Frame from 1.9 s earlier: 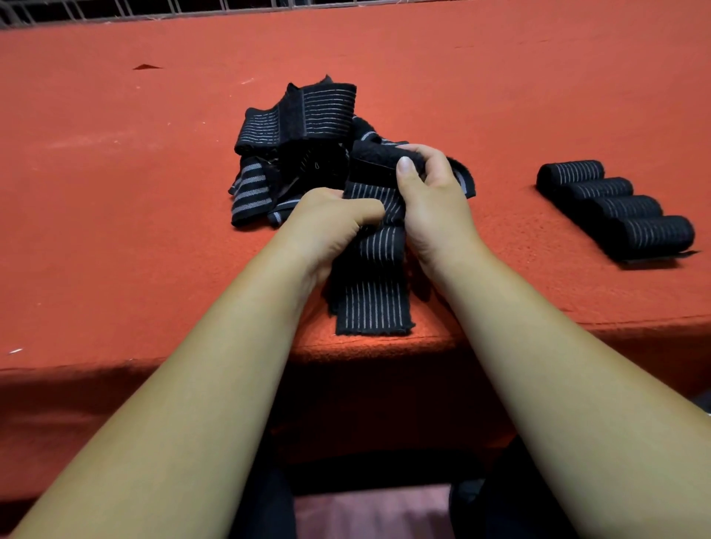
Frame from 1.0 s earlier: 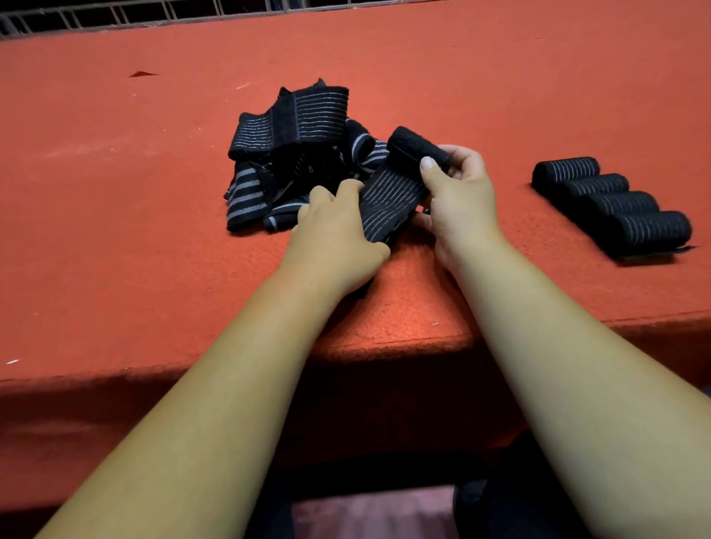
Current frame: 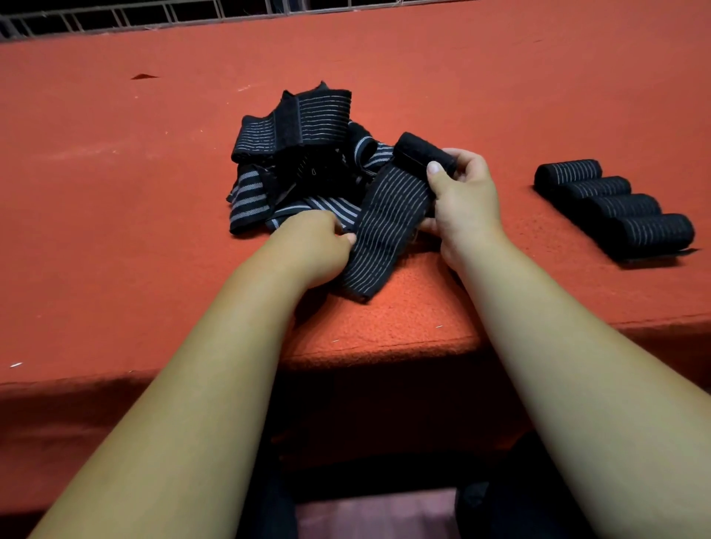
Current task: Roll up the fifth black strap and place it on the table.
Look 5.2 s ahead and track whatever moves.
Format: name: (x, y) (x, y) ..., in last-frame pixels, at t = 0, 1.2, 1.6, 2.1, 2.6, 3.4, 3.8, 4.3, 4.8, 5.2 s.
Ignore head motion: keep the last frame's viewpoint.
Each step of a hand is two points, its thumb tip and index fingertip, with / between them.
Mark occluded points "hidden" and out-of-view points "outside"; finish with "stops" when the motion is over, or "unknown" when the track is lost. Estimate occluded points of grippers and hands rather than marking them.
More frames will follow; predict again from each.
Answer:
black strap with thin white stripes: (394, 206) (385, 242) (387, 241) (385, 240) (389, 237) (380, 237) (379, 239) (379, 238) (384, 234) (385, 230)
left hand: (352, 234)/(344, 231) (354, 157)/(370, 198) (346, 175)/(364, 209) (352, 160)/(367, 194) (368, 197)/(371, 180) (360, 185)/(371, 187) (374, 216)/(371, 191) (365, 206)/(366, 186) (374, 210)/(368, 188) (371, 199)/(375, 177)
right hand: (433, 167)/(439, 156) (389, 198)/(383, 170) (389, 193)/(374, 175) (392, 184)/(381, 167) (396, 168)/(377, 200) (383, 179)/(379, 174) (372, 206)/(380, 175) (376, 190)/(370, 193) (400, 173)/(382, 191) (393, 163)/(382, 177)

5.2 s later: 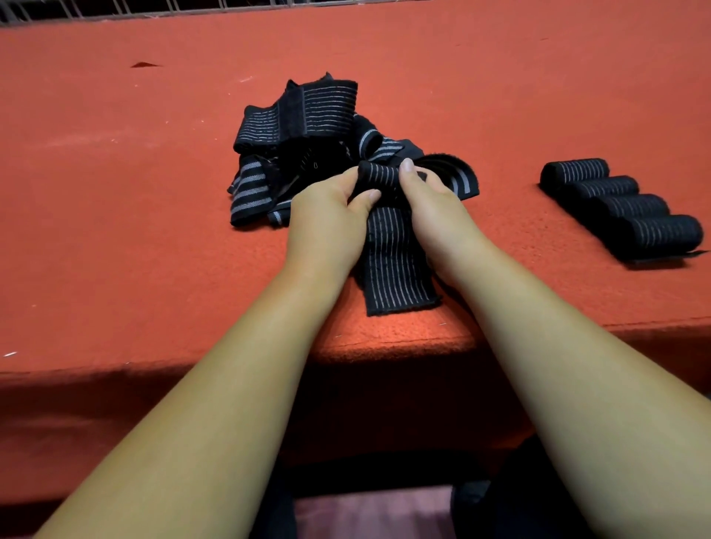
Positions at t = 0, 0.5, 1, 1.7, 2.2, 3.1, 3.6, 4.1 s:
black strap with thin white stripes: (390, 224) (391, 216) (387, 207) (376, 200) (385, 203) (389, 193) (393, 184) (398, 178)
left hand: (377, 192)/(381, 169) (382, 189)/(373, 157) (365, 165)/(378, 185) (360, 182)/(359, 177) (368, 211)/(368, 175) (374, 206)/(367, 175) (375, 193)/(387, 170) (373, 195)/(384, 161)
right hand: (400, 156)/(387, 171) (407, 162)/(378, 174) (397, 157)/(396, 161) (386, 170)/(368, 188) (399, 158)/(380, 180) (408, 159)/(383, 188) (413, 155)/(401, 174) (414, 152)/(399, 168)

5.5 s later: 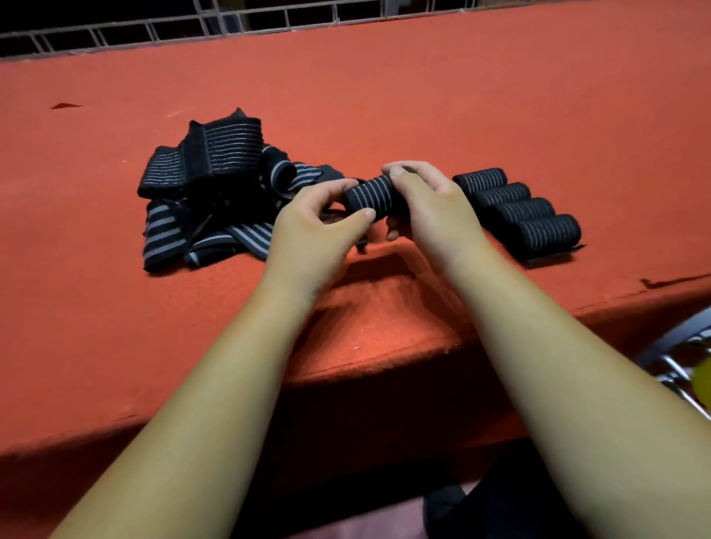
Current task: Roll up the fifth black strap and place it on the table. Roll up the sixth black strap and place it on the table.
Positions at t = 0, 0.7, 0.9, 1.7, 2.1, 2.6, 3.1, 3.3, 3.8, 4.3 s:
black strap with thin white stripes: (378, 196) (483, 154) (484, 169) stops
black strap with thin white stripes: (203, 157) (203, 157) (203, 157) (203, 157) (203, 157) (203, 157) (203, 157) (202, 151) (202, 143) (245, 160)
left hand: (369, 214)/(357, 186) (471, 164)/(469, 157) (474, 177)/(472, 175) (471, 185)/(470, 179) (451, 183)/(451, 176) (325, 207)/(346, 200) (196, 227)/(199, 209) (184, 213)/(196, 187) (183, 208)/(191, 176) (208, 178)/(214, 152)
right hand: (395, 177)/(383, 177) (517, 142)/(500, 143) (516, 174)/(496, 169) (518, 182)/(499, 166) (527, 156)/(513, 143) (364, 160)/(348, 156) (251, 198)/(228, 183) (235, 189)/(224, 160) (231, 151)/(220, 133) (256, 147)/(237, 165)

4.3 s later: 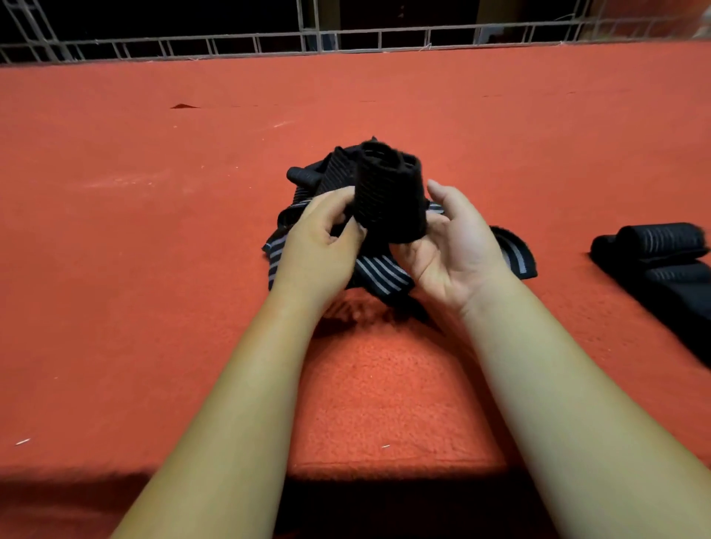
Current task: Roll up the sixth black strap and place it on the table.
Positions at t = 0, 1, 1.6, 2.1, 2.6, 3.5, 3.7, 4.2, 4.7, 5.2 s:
black strap with thin white stripes: (387, 194) (354, 194) (374, 210) (394, 310) (385, 324) (407, 351) (409, 352) (410, 353) (412, 357) (424, 366)
black strap with thin white stripes: hidden hidden hidden (339, 173) (339, 173) (356, 203) (358, 196) (368, 223) (365, 233) (341, 228)
left hand: (362, 215)/(377, 190) (331, 222)/(335, 206) (335, 232)/(337, 213) (360, 212)/(357, 220) (343, 200)/(347, 198) (336, 191)/(309, 197) (339, 180)/(309, 200) (362, 235)/(340, 221) (332, 237)/(327, 240) (310, 168)/(313, 198)
right hand: (419, 189)/(391, 203) (381, 243)/(372, 189) (415, 195)/(402, 198) (371, 243)/(359, 287) (396, 219)/(393, 227) (369, 212)/(362, 244) (360, 249)/(390, 252) (379, 221)/(394, 259) (400, 253)/(421, 259) (345, 260)/(386, 303)

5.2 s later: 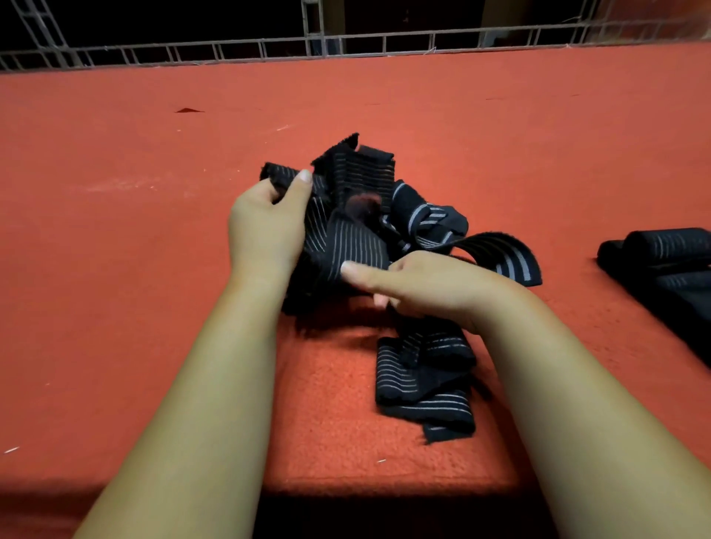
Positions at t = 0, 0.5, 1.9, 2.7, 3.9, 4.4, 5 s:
black strap with thin white stripes: (424, 376) (420, 371) (448, 378) (515, 417) (467, 488) (491, 433) (484, 442)
black strap with thin white stripes: (339, 233) (333, 212) (462, 226) (409, 284) (367, 442) (358, 409) (352, 485)
left hand: (307, 172)/(311, 202) (298, 130)/(329, 162) (379, 179)/(403, 209) (374, 167)/(352, 193) (378, 325)/(424, 304) (358, 288)/(369, 226) (444, 316)/(445, 323)
right hand: (342, 267)/(384, 310) (362, 224)/(383, 276) (498, 232)/(467, 239) (440, 328)/(501, 356) (462, 324)/(461, 348) (494, 280)/(499, 296) (513, 273)/(455, 297)

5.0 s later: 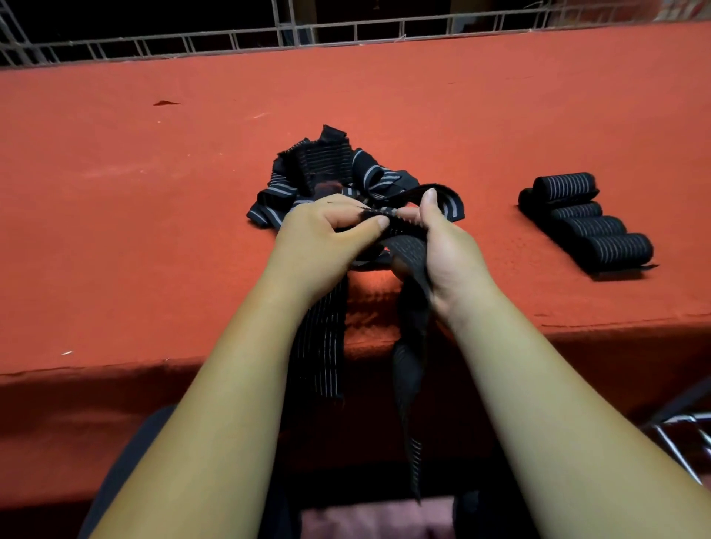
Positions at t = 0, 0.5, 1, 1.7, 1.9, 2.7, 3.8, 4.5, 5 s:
black strap with thin white stripes: (411, 311) (386, 296) (374, 299) (376, 301) (377, 300) (356, 183) (361, 252) (356, 285) (359, 285)
left hand: (377, 223)/(379, 229) (342, 211)/(370, 198) (329, 215)/(346, 202) (344, 225)/(369, 208) (355, 228)/(371, 209) outside (285, 61)/(314, 104) (326, 188)/(338, 185) (337, 193)/(343, 187)
right hand: (427, 195)/(391, 218) (388, 211)/(382, 216) (377, 218)/(370, 218) (376, 221)/(375, 224) (377, 220)/(377, 227) outside/(388, 3) (326, 167)/(321, 208) (357, 190)/(358, 211) (365, 202)/(359, 200)

